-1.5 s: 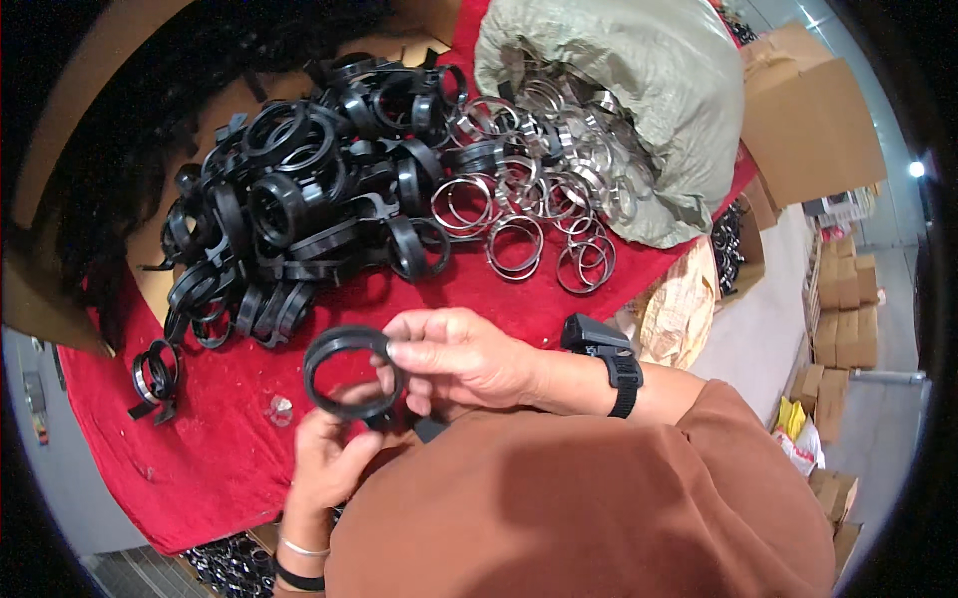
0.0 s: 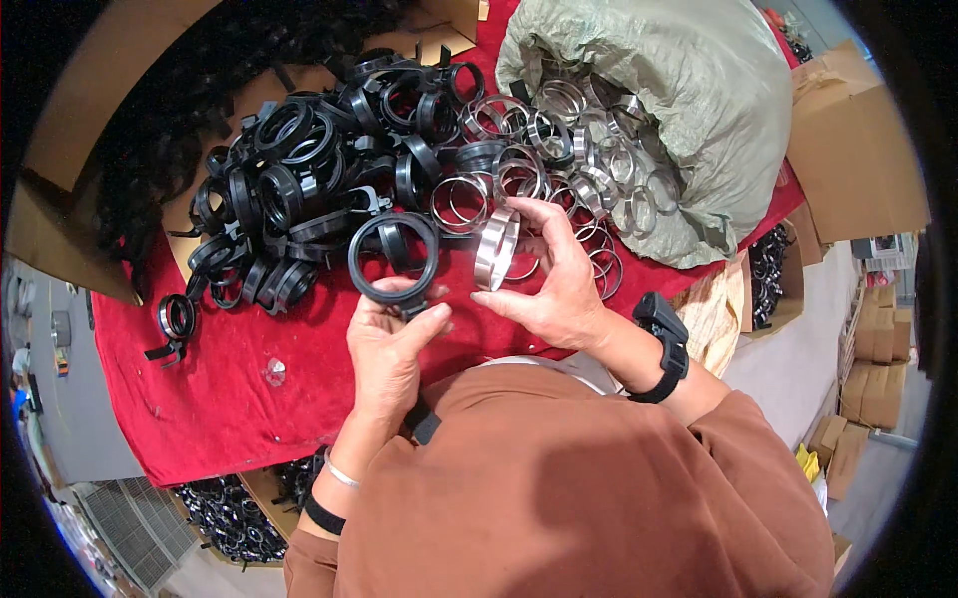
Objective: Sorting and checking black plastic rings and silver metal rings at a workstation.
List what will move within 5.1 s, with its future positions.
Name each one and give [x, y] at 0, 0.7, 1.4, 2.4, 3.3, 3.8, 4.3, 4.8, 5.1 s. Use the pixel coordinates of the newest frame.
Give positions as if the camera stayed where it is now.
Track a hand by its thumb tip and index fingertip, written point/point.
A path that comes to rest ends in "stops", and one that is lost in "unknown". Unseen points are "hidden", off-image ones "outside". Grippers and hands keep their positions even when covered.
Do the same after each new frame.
black plastic ring with tab: [394, 259] [453, 239] [480, 275] [383, 315] [182, 278] stops
silver metal ring: [497, 248] [520, 278] [493, 276] [380, 316] [182, 278] stops
black plastic ring with tab: [394, 241] [394, 241] [394, 241] [394, 241] [398, 336] [395, 334] [390, 329] [392, 314] [403, 313]
silver metal ring: [519, 257] [519, 257] [519, 257] [519, 257] [519, 257] [501, 256] [494, 266] [494, 281] [481, 272]
left hand: [440, 310]/[414, 282] [489, 294]/[475, 268] [450, 289]/[452, 239] [336, 332]/[348, 329] [418, 365]/[407, 335] [370, 350]/[403, 339] [366, 345]/[398, 329] [350, 331]/[378, 302] [369, 327]/[380, 292]
right hand: [485, 293]/[512, 200] [552, 301]/[530, 240] [520, 325]/[504, 221] [444, 250]/[456, 276] [489, 323]/[502, 298] [513, 280]/[511, 224] [508, 280]/[479, 257] [515, 304]/[476, 260] [490, 303]/[471, 243]

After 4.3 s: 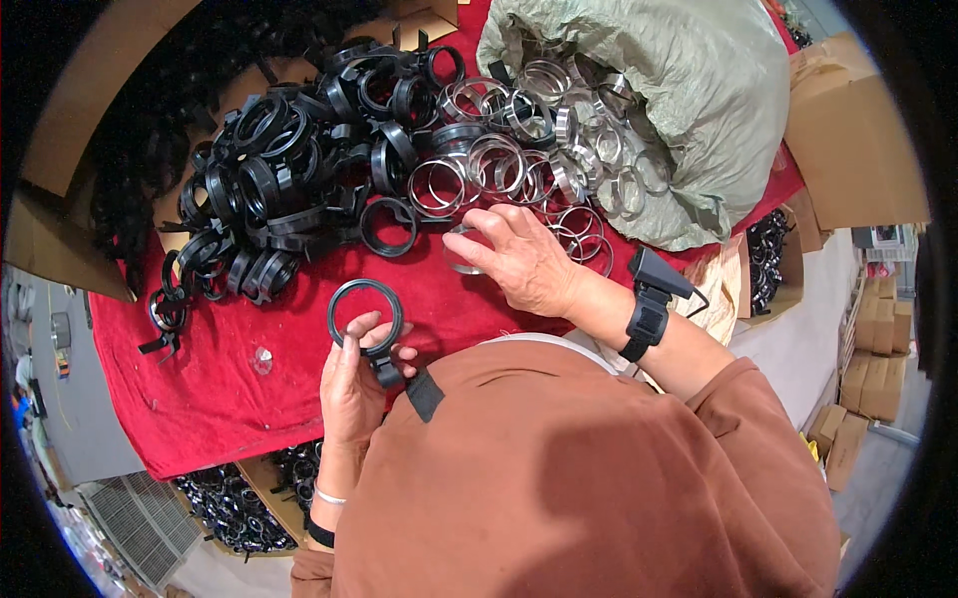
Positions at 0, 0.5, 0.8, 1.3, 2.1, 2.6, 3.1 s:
black plastic ring with tab: [365, 315] [367, 301] [375, 300] [382, 310] [163, 330] [163, 318] [157, 314]
silver metal ring: [470, 250] [474, 265] [453, 257] [384, 310] [164, 330] [159, 319] [157, 314]
left hand: [342, 333]/[375, 316] [326, 319]/[356, 290] [344, 315]/[357, 279] [372, 325]/[376, 279] [193, 338]/[172, 335] [140, 333]/[120, 320] [388, 260]/[384, 235]
right hand: [487, 264]/[454, 241] [497, 288]/[456, 245] [467, 288]/[446, 227] [415, 336]/[379, 267] [432, 258]/[433, 267] [468, 283]/[469, 264] [517, 315]/[521, 303]

